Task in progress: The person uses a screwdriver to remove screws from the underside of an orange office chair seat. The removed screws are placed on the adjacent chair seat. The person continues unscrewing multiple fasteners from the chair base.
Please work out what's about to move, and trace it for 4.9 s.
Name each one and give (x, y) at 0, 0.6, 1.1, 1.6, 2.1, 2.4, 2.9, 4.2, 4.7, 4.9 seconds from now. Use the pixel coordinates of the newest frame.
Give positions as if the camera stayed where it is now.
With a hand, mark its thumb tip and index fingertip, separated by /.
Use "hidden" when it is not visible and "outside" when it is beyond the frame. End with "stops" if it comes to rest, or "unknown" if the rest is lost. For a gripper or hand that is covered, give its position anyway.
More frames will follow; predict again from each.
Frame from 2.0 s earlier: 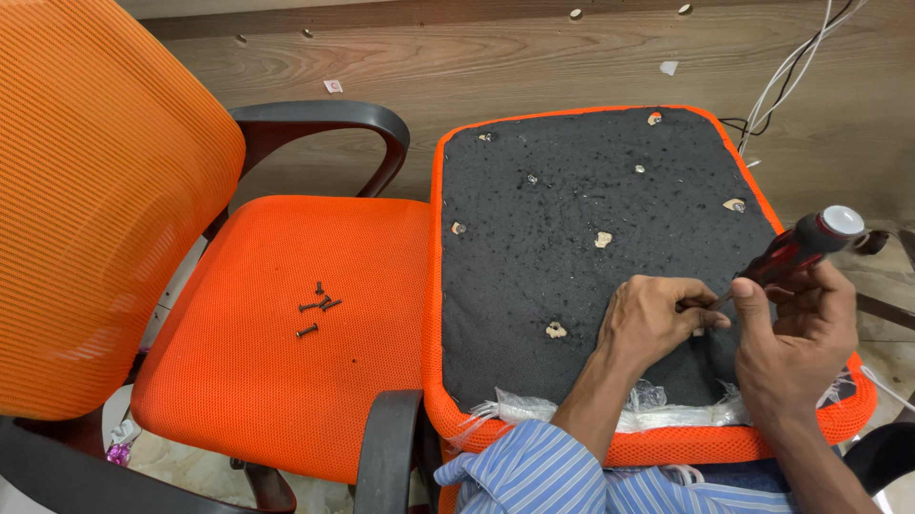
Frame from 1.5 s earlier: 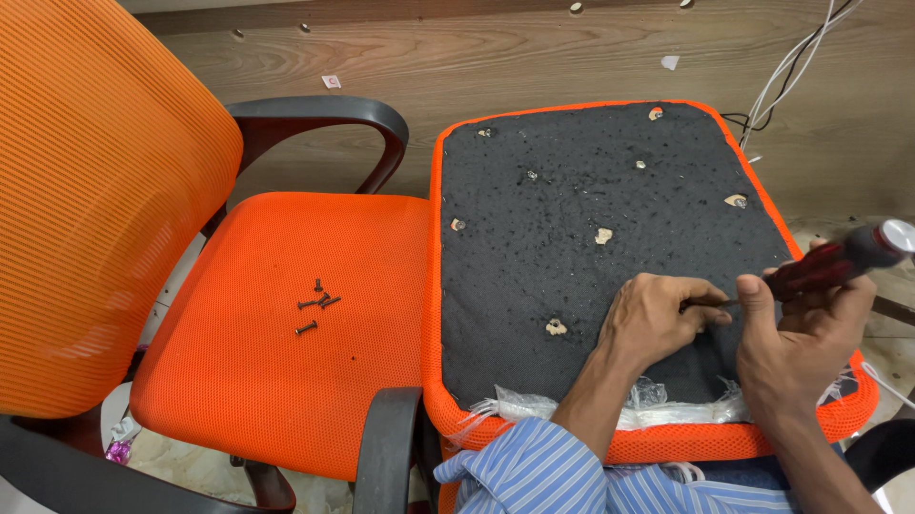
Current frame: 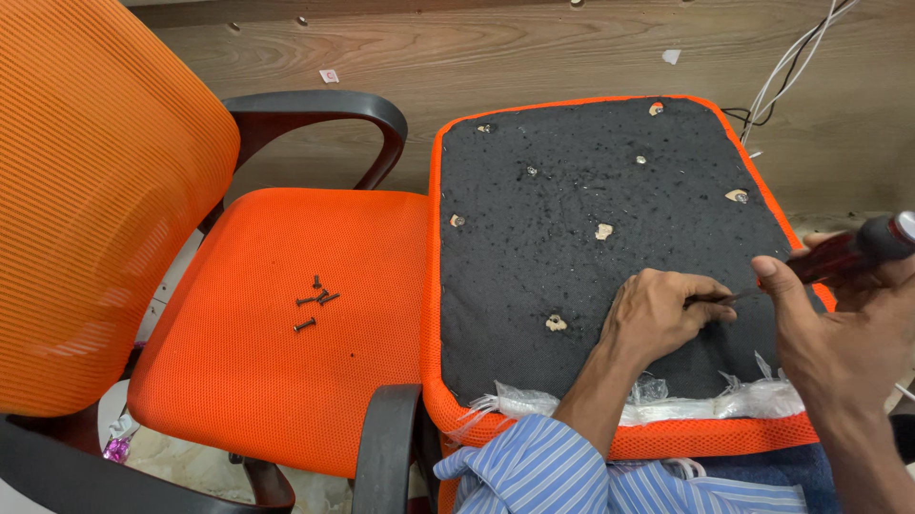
red and black screwdriver: (825, 261) (780, 230) (791, 236) (783, 239) (773, 235) (780, 240) (779, 239) (781, 238) (790, 235) (784, 238)
left hand: (732, 315)/(728, 298) (718, 302)/(716, 287) (722, 310)/(712, 288) (712, 304)/(711, 290) (717, 307)/(712, 287) (703, 305)/(713, 288) (708, 300)/(720, 283) (702, 304)/(707, 291) (714, 313)/(705, 289) (715, 315)/(705, 289)
right hand: (761, 269)/(827, 243) (774, 227)/(840, 167) (772, 233)/(859, 189) (787, 222)/(853, 180) (781, 222)/(832, 182) (733, 251)/(781, 224) (759, 258)/(762, 225) (731, 254)/(771, 231) (756, 248)/(778, 234) (739, 255)/(768, 234)

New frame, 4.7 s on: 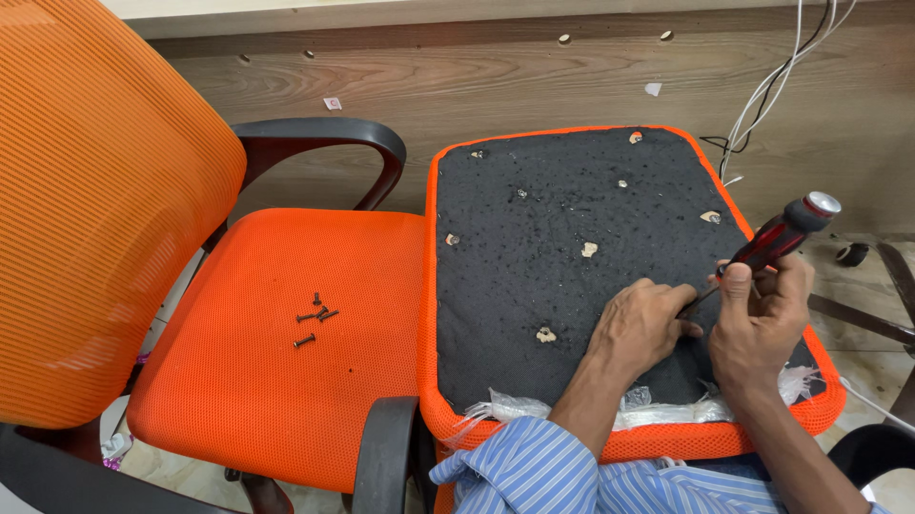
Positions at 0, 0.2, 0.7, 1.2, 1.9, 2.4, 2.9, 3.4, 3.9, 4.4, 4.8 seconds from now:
red and black screwdriver: (761, 250) (755, 253) (763, 257) (733, 262) (742, 259) (741, 261) (735, 247) (754, 256) (751, 256) (756, 258) (737, 258)
right hand: (730, 262)/(751, 250) (716, 268)/(742, 250) (735, 270)/(743, 249) (707, 274)/(746, 251) (707, 274)/(752, 257) (710, 276)/(746, 261) (719, 277)/(742, 245) (715, 273)/(745, 265) (715, 274)/(743, 268) (718, 273)/(750, 264) (700, 275)/(725, 273)

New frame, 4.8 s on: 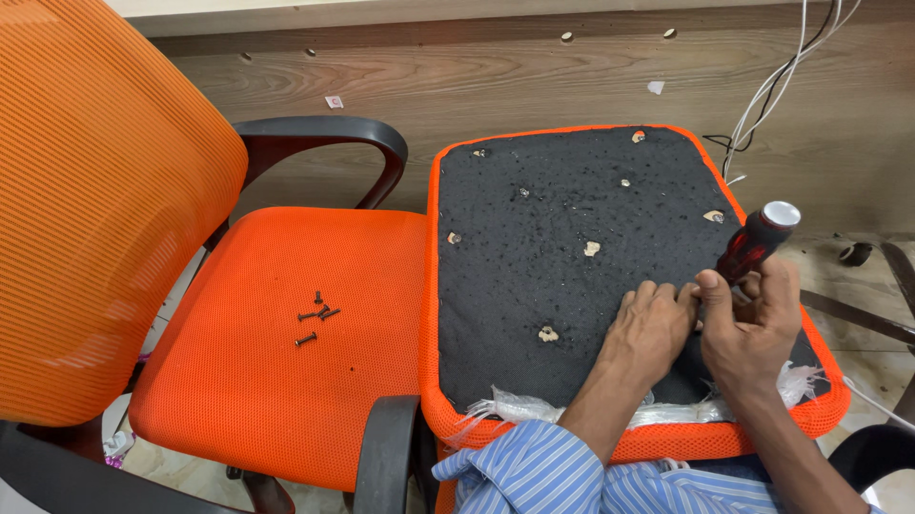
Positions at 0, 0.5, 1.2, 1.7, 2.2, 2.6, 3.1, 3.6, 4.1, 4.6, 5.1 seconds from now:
red and black screwdriver: (739, 256) (743, 256) (749, 258) (739, 254) (750, 266) (763, 255) (769, 272) (776, 265) (754, 250) (745, 247) (745, 247)
left hand: (688, 313)/(683, 304) (695, 306)/(684, 303) (686, 318)/(686, 296) (693, 319)/(686, 303) (703, 321)/(691, 312) (705, 317)/(705, 304) (710, 327)/(686, 319) (713, 321)/(700, 310) (708, 314)/(698, 300) (699, 311)/(704, 294) (703, 319)/(694, 305)
right hand: (701, 273)/(726, 271) (705, 274)/(740, 268) (710, 273)/(745, 266) (704, 272)/(736, 256) (704, 279)/(742, 253) (759, 273)/(773, 240) (717, 278)/(764, 253) (737, 273)/(768, 253) (723, 274)/(774, 242) (730, 267)/(764, 250) (730, 267)/(764, 249)

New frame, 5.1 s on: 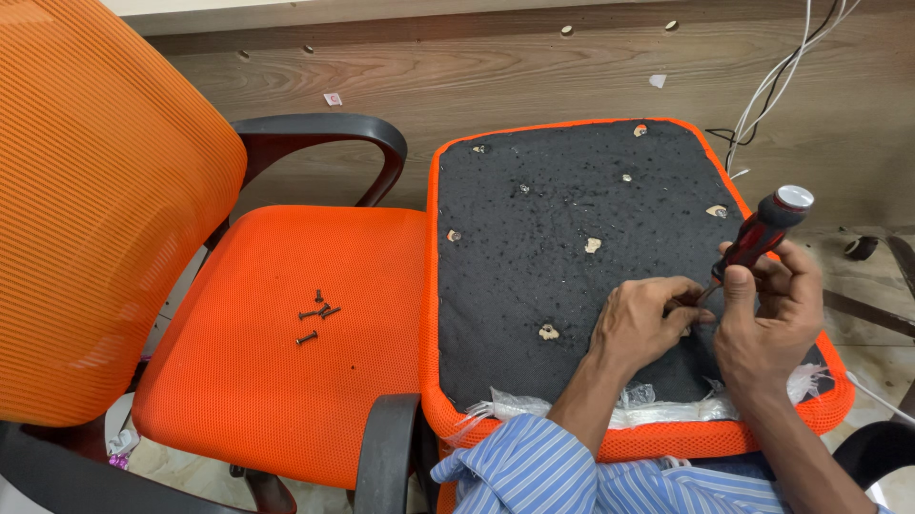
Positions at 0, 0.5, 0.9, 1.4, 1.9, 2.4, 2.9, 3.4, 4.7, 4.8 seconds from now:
red and black screwdriver: (748, 244) (739, 245) (747, 256) (751, 245) (768, 256) (760, 256) (755, 251) (741, 247) (750, 243) (755, 243)
right hand: (732, 264)/(766, 246) (720, 270)/(763, 249) (706, 272)/(747, 254) (713, 268)/(753, 241) (718, 267)/(758, 248) (714, 269)/(744, 247) (711, 269)/(742, 241) (710, 273)/(735, 252) (731, 268)/(759, 239) (746, 278)/(765, 251)

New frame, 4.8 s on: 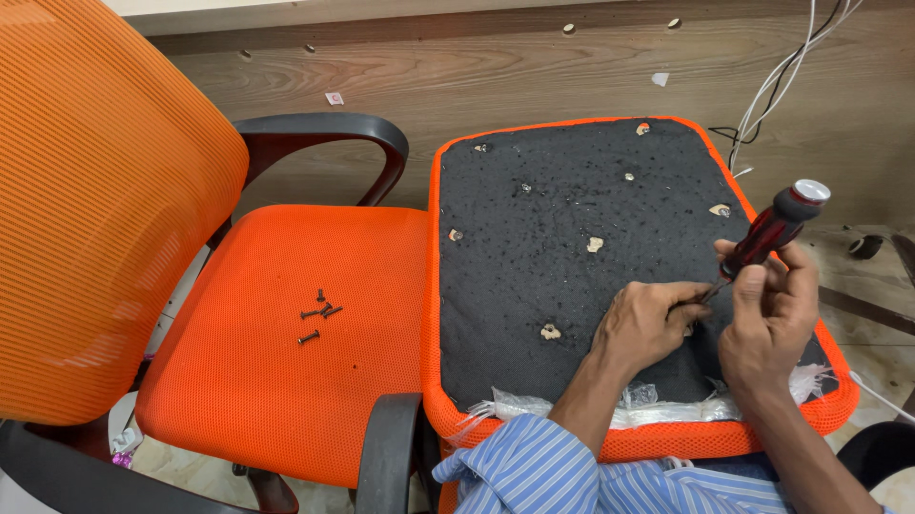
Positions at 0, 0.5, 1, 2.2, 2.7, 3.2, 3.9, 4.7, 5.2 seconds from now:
red and black screwdriver: (758, 241) (763, 248) (753, 244) (761, 250) (761, 255) (762, 256) (778, 265) (754, 251) (762, 250)
right hand: (749, 277)/(768, 249) (753, 276)/(763, 249) (749, 275)/(767, 248) (758, 272)/(770, 244) (765, 273)/(758, 256) (767, 278)/(761, 257) (727, 270)/(757, 254) (738, 270)/(755, 251) (756, 273)/(756, 255)

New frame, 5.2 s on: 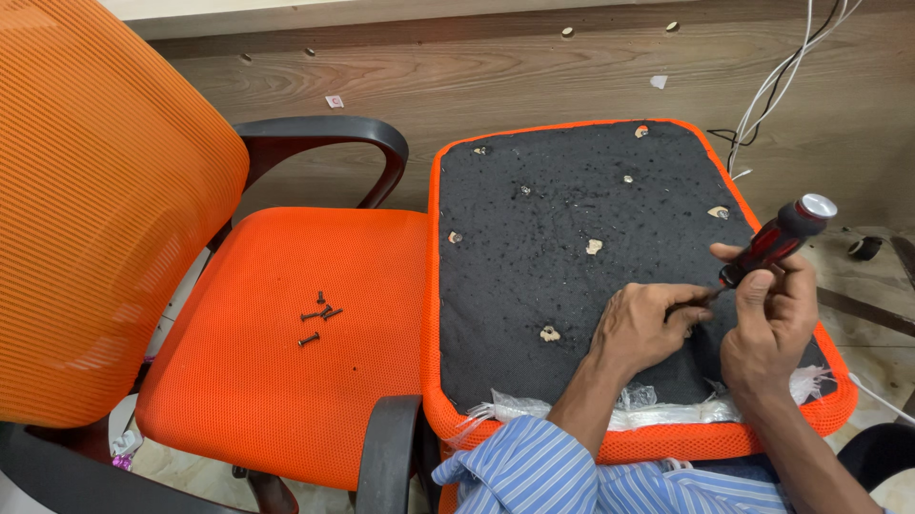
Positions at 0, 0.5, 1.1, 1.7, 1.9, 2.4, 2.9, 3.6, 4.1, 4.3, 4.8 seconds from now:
red and black screwdriver: (762, 250) (747, 249) (749, 254) (759, 256) (758, 248) (755, 250) (756, 252) (747, 254) (775, 265) (753, 258) (744, 251)
right hand: (756, 273)/(755, 255) (730, 266)/(748, 249) (744, 300)/(739, 298) (724, 269)/(776, 270) (746, 270)/(782, 255) (743, 269)/(752, 252) (734, 268)/(756, 253) (718, 270)/(739, 271) (718, 271)/(750, 255) (723, 272)/(753, 258) (730, 271)/(762, 259)

